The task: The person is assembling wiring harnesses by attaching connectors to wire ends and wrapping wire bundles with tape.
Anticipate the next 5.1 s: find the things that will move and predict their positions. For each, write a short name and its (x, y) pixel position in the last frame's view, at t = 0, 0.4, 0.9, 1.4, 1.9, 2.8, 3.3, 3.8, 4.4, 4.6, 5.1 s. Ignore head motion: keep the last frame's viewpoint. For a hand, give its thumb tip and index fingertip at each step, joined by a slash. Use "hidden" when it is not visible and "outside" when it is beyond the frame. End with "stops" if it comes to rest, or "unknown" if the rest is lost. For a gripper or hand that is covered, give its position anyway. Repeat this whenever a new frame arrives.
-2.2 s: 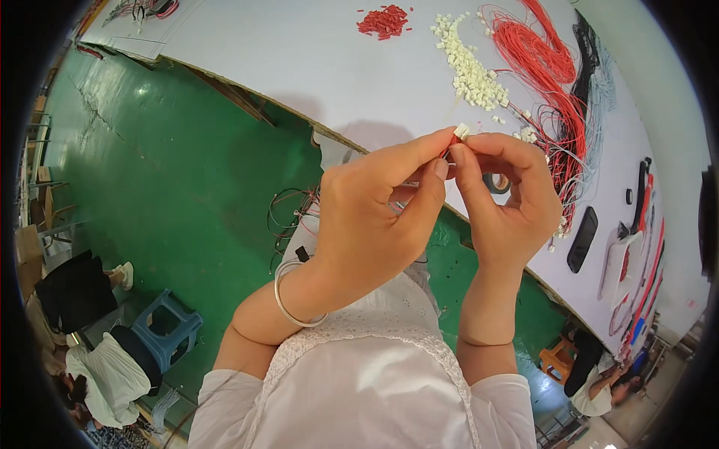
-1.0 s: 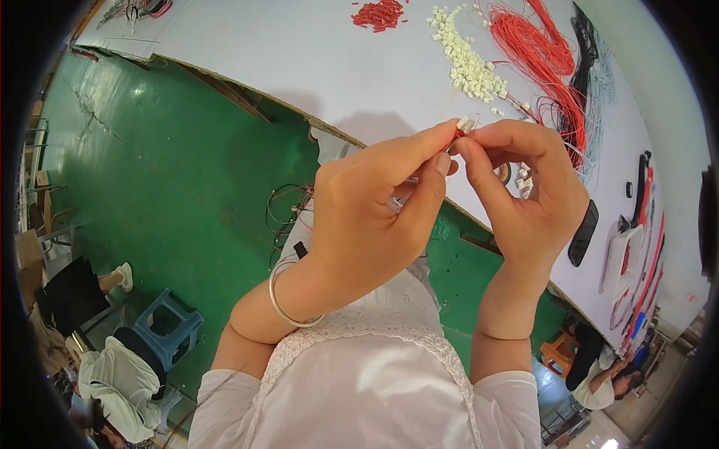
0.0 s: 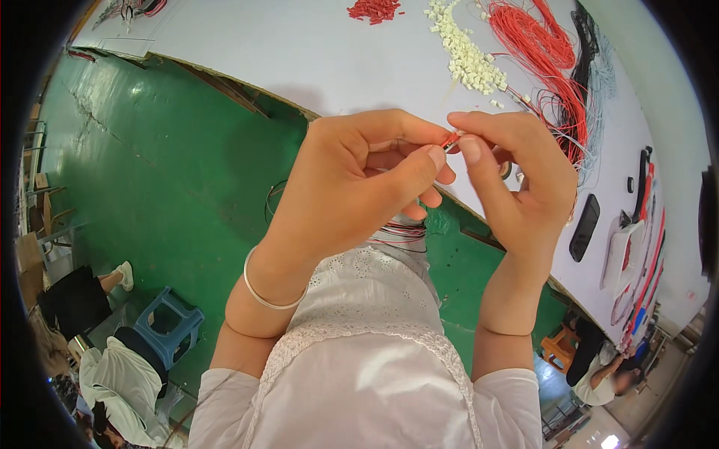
red, black and grey wire harness with white connector: (448, 146) (434, 129) (368, 124) (365, 150) (365, 158) (383, 162) (388, 169) (359, 168) (349, 164) (340, 155) (354, 127)
small red plastic clip: (441, 105) (430, 91) (419, 78) (419, 78) (419, 78) (419, 78) (419, 78) (419, 78) (419, 78) (419, 78) (395, 92)
left hand: (438, 152)/(449, 145) (424, 135)/(432, 131) (356, 103)/(356, 104) (343, 138)/(354, 131) (337, 140)/(351, 148) (347, 148)/(362, 149) (353, 160)/(361, 152) (339, 157)/(347, 157) (344, 146)/(354, 136) (333, 131)/(342, 118) (349, 117)/(349, 88)
right hand: (467, 140)/(463, 118) (472, 105)/(463, 97) (405, 118)/(400, 107) (372, 161)/(374, 159) (378, 161)/(381, 156) (385, 166)/(396, 164) (379, 166)/(388, 166) (368, 177)/(375, 174) (381, 161)/(376, 149) (435, 93)/(435, 79) (403, 97)/(403, 93)

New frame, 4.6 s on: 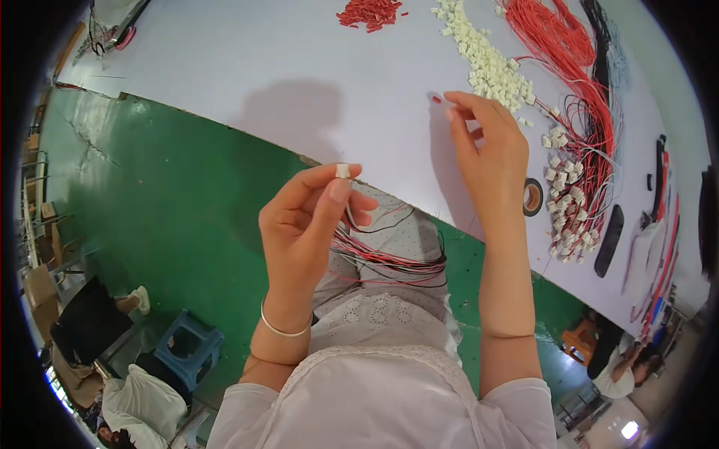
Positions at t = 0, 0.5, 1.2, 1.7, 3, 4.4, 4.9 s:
red, black and grey wire harness with white connector: (351, 216) (364, 179) (327, 170) (305, 179) (335, 120) (409, 122) (438, 149)
small red plastic clip: (436, 100) (417, 129) hidden hidden hidden hidden hidden
small red plastic clip: hidden hidden hidden hidden (385, 22) (412, 111) (443, 138)
left hand: (339, 187)/(347, 167) (357, 165)/(353, 126) (301, 147)/(300, 117) (280, 164)/(281, 133) (335, 95)/(331, 69) (398, 131)/(407, 107) (418, 165)/(430, 136)
right hand: (458, 117)/(456, 100) (422, 132)/(421, 126) (453, 163)/(450, 145) (438, 177)/(433, 161) (393, 19)/(389, 17) (425, 122)/(423, 108) (457, 147)/(480, 129)

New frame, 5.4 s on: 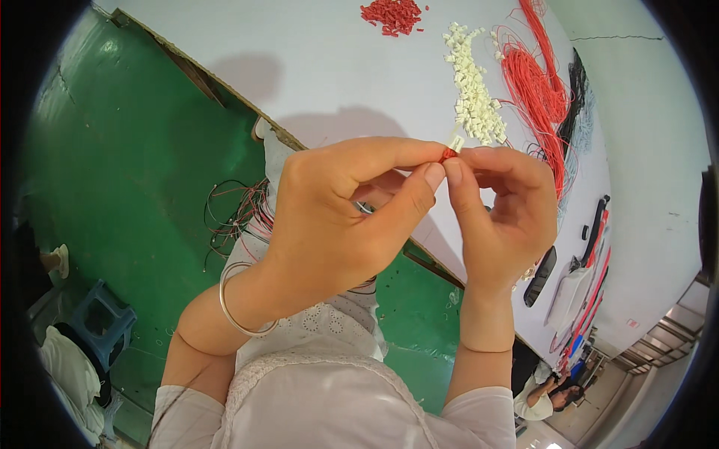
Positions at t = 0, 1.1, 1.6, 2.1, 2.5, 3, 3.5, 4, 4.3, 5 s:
red, black and grey wire harness with white connector: (443, 163) (403, 214) (403, 216) (401, 217) (396, 216) (439, 222) (444, 227) (394, 235) (412, 243) (420, 263)
small red plastic clip: (449, 155) (450, 206) (446, 201) (444, 207) (441, 213) (437, 221) (441, 230) (444, 239) (447, 244) (454, 270)
left hand: (426, 176)/(439, 154) (424, 207)/(428, 208) (422, 206)/(427, 205) (432, 216)/(429, 211) (427, 215)/(426, 211) (432, 230)/(427, 233) (433, 230)/(434, 232) (433, 242)/(434, 239) (428, 249)/(436, 241) (426, 268)/(440, 258)
right hand: (452, 167)/(482, 154) (448, 221)/(464, 193) (445, 211)/(460, 185) (446, 218)/(460, 189) (437, 227)/(455, 205) (442, 235)/(452, 211) (445, 239)/(455, 215) (449, 245)/(457, 224) (452, 249)/(454, 229) (456, 278)/(471, 258)

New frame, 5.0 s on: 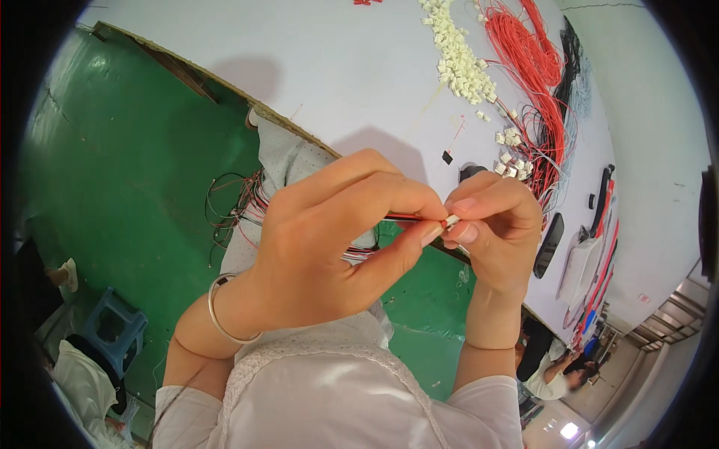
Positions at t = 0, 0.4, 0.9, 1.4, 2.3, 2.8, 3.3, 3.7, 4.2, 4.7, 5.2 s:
red, black and grey wire harness with white connector: (404, 218) (401, 224) (388, 208) (381, 199) (405, 212) (415, 282) (351, 266) (338, 225) (343, 234) (337, 241) (334, 233)
black tape roll: (472, 172) (472, 172) (472, 172) (472, 172) (472, 172) (472, 172) (472, 172) (473, 177) (339, 266) (329, 263) (329, 257)
left hand: (413, 224)/(424, 209) (419, 226)/(428, 215) (421, 224)/(419, 206) (426, 211)/(417, 193) (377, 243)/(388, 251) (391, 293)/(417, 254) (337, 271)/(358, 251) (315, 249)/(316, 249) (318, 261)/(324, 242) (315, 266)/(314, 249) (312, 254)/(310, 243)
right hand: (448, 234)/(462, 210) (446, 238)/(455, 211) (456, 213)/(452, 199) (450, 196)/(444, 192) (497, 213)/(469, 182) (429, 302)/(394, 282) (357, 274)/(357, 257) (468, 200)/(484, 177) (348, 286)/(364, 243) (337, 277)/(346, 248) (333, 271)/(340, 243)

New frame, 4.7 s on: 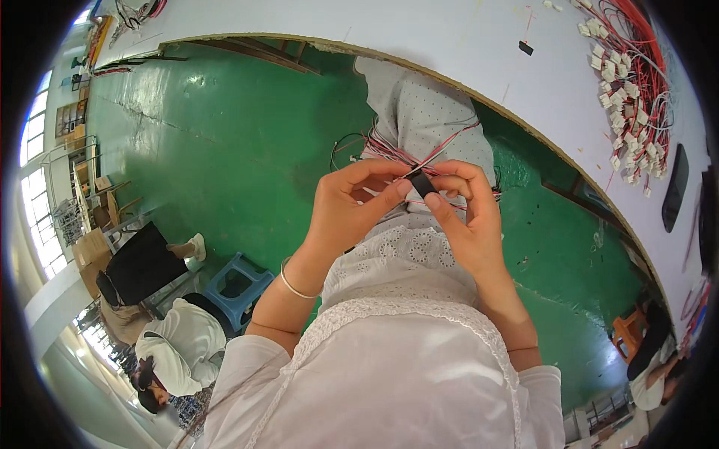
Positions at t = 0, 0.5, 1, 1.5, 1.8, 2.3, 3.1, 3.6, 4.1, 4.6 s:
red, black and grey wire harness with white connector: (428, 159) (427, 154) (430, 150) (413, 162) (404, 167) (404, 168) (423, 170) (398, 167) (412, 172) (445, 168)
black tape roll: (422, 185) (425, 180) (426, 173) (413, 177) (399, 158) (393, 139) (408, 200) (409, 174) (409, 147) (421, 154)
left hand: (405, 187)/(404, 170) (404, 177)/(402, 166) (408, 172)/(407, 162) (394, 169)/(391, 163) (384, 168)/(382, 161) (384, 171)/(379, 165) (386, 183)/(388, 181) (385, 191)/(392, 184) (388, 181)/(386, 183) (397, 171)/(409, 179)
right hand: (429, 198)/(439, 167) (426, 193)/(435, 165) (429, 189)/(436, 164) (432, 159)/(432, 145) (407, 159)/(408, 160) (396, 150)/(393, 148) (434, 189)/(428, 186) (404, 171)/(409, 187) (429, 144)/(423, 151) (440, 182)/(433, 167)

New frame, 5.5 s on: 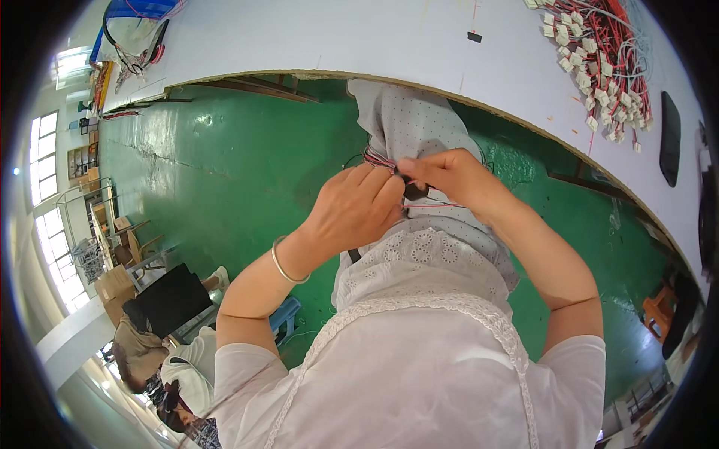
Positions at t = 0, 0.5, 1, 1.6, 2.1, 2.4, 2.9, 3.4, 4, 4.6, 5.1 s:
red, black and grey wire harness with white connector: (400, 172) (402, 193) (421, 177) (455, 191) (448, 187) (446, 180) (467, 194) (438, 176) (457, 192) (477, 188) (451, 198)
black tape roll: (415, 187) (433, 186) (419, 154) (453, 217) (444, 169) (443, 148) (462, 212) (431, 149) (468, 158) (463, 168) (468, 172)
left hand: (396, 195)/(392, 194) (385, 187)/(396, 199) (413, 184)/(405, 179) (412, 197)/(417, 210) (434, 197)/(430, 188) (429, 184)/(421, 189) (431, 208)/(430, 208) (416, 177)/(417, 174) (433, 195)/(439, 188) (448, 205)/(446, 196) (439, 201)/(438, 202)
right hand: (404, 167)/(402, 177) (456, 208)/(436, 193) (430, 163)/(435, 169) (483, 242)/(465, 224) (463, 173)/(460, 171) (447, 160)/(438, 168) (493, 221)/(474, 203) (448, 172)/(452, 174) (483, 171)/(472, 186) (491, 208)/(486, 196) (477, 206)/(469, 196)

